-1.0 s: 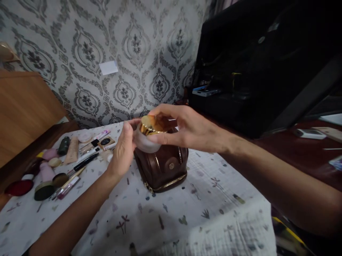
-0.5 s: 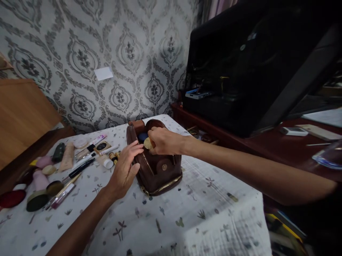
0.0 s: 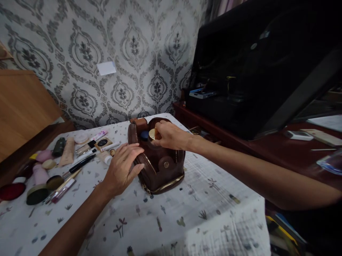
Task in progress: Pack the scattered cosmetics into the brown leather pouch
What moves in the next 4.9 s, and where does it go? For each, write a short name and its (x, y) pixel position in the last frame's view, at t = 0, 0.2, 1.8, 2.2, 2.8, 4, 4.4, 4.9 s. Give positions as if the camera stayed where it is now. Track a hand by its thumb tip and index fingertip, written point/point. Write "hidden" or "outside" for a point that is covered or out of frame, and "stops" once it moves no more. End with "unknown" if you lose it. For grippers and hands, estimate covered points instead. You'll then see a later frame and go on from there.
left hand: (142, 163)/(145, 152) (139, 163)/(143, 155) (139, 164)/(143, 156) (141, 164)/(144, 153) (110, 153)/(107, 144) (102, 143)/(100, 138) (105, 146)/(103, 141) (106, 143)/(103, 139)
right hand: (153, 142)/(156, 134) (154, 145)/(154, 137) (143, 143)/(147, 142) unknown

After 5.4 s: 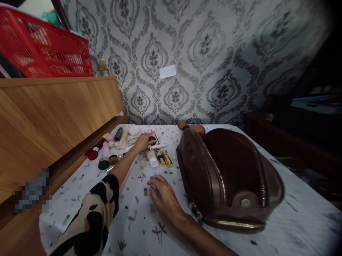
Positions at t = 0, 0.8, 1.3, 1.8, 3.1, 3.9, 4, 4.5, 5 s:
square compact with black round center: (152, 140) (153, 142) (154, 141) (140, 151) hidden (147, 165) (145, 167) (148, 178) (141, 191)
left hand: (153, 141)/(151, 136) (154, 137)/(151, 135) (158, 139)/(153, 133) (144, 142)/(138, 143) unknown
right hand: (153, 188)/(146, 185) (151, 191)/(146, 187) (151, 190)/(145, 187) (152, 190)/(145, 187) (151, 191)/(144, 186) (155, 185)/(152, 171) (155, 185)/(152, 171) (153, 188)/(150, 169) (153, 193)/(145, 181)

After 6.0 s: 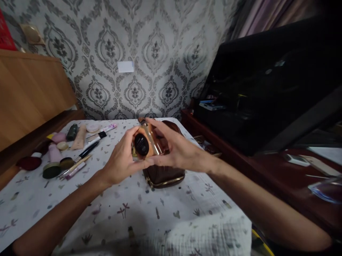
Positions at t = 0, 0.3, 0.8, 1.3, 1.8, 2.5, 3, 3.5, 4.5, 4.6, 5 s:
square compact with black round center: (144, 144) (167, 130) (176, 130) (166, 129) (161, 131) stops
left hand: (153, 158)/(140, 128) (173, 146)/(160, 113) (157, 150)/(160, 146) (155, 149)/(159, 146) stops
right hand: (146, 161)/(142, 121) (172, 142)/(166, 115) (176, 141)/(172, 124) (170, 138)/(166, 124) (163, 133)/(160, 124) (163, 131)/(160, 127) (162, 133)/(160, 129) (162, 134)/(160, 129) (162, 135)/(159, 130) (161, 136)/(160, 134) (167, 148)/(164, 149)

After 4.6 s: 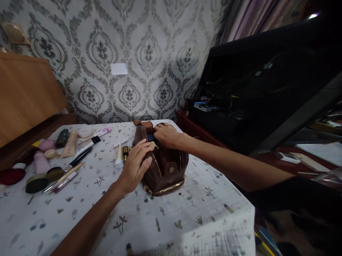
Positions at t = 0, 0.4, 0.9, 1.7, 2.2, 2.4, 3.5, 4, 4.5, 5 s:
foundation bottle with black cap: (91, 142) (91, 142) (91, 142) (91, 142) (92, 139) (92, 139) (101, 151) (100, 160) (95, 179) (90, 196)
left hand: (150, 157)/(155, 151) (150, 157)/(155, 151) (150, 160)/(152, 144) (91, 147)/(87, 142) (86, 142)/(89, 134) (86, 143)/(87, 137) (103, 152)/(99, 151) (104, 162)/(102, 156) (100, 183)/(99, 174) (94, 206)/(96, 186)
right hand: (158, 139)/(157, 137) (165, 152)/(161, 153) (158, 142)/(156, 143) (104, 199)/(98, 202) (111, 194)/(101, 199) (110, 195)/(101, 200) (109, 196)/(101, 201) (112, 192)/(103, 194) (114, 186)/(107, 176) (100, 201)/(96, 189)

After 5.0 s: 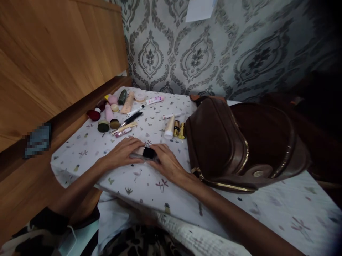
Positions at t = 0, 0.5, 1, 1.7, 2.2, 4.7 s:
foundation bottle with black cap: (144, 152) (146, 153) (145, 153) (149, 150) (150, 153) (252, 104)
left hand: (145, 161)/(146, 147) (144, 158)/(144, 150) (143, 157)/(142, 151) (145, 147)/(145, 157) (147, 163)/(150, 146) (252, 132)/(249, 108)
right hand: (148, 160)/(146, 149) (151, 159)/(150, 154) (151, 159)/(150, 154) (153, 155)/(152, 148) (159, 147)/(158, 150) unknown

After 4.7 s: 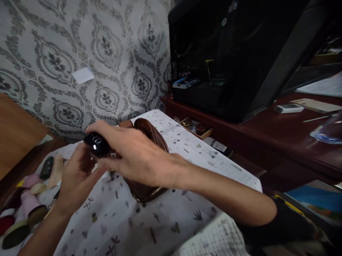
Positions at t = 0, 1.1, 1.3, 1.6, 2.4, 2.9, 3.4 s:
foundation bottle with black cap: (97, 146) (122, 133) (122, 135) (122, 136) hidden hidden hidden
left hand: (109, 161)/(101, 146) (119, 152)/(125, 147) (118, 152)/(126, 148) (117, 154)/(125, 149) (116, 158)/(125, 150) stops

